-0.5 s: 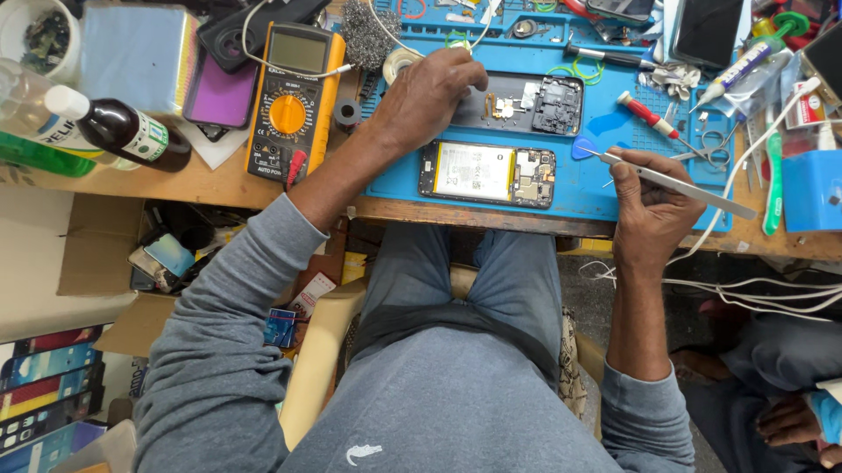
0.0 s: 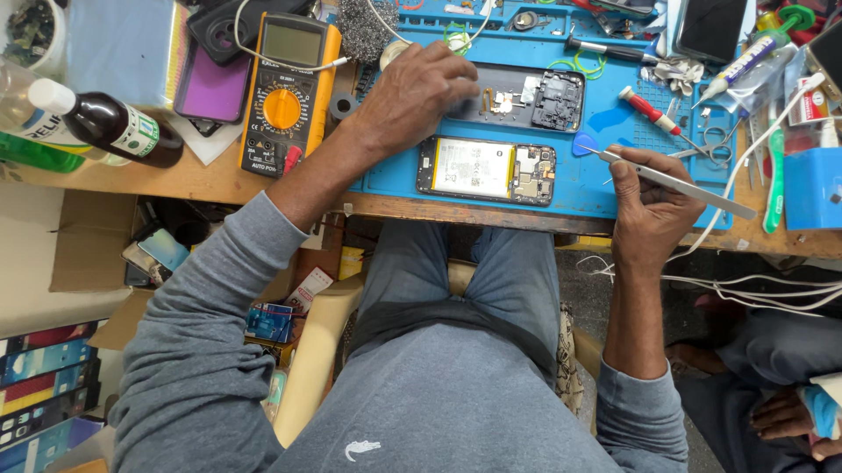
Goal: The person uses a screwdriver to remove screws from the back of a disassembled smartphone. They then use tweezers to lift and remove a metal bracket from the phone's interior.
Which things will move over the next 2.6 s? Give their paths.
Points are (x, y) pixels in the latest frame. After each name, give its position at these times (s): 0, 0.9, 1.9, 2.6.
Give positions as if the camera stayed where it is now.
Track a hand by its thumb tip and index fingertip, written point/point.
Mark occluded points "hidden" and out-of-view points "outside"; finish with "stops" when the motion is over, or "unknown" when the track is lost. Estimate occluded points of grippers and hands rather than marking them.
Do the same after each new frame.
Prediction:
metal tweezers: (674, 184) (667, 182) (667, 183) (697, 202)
left hand: (450, 91)/(472, 91) (464, 82)/(459, 84) (451, 115)/(468, 92) (436, 174)/(444, 131)
right hand: (612, 159)/(623, 153) (611, 160)/(622, 154) (608, 161)/(618, 159) (669, 172)/(678, 155)

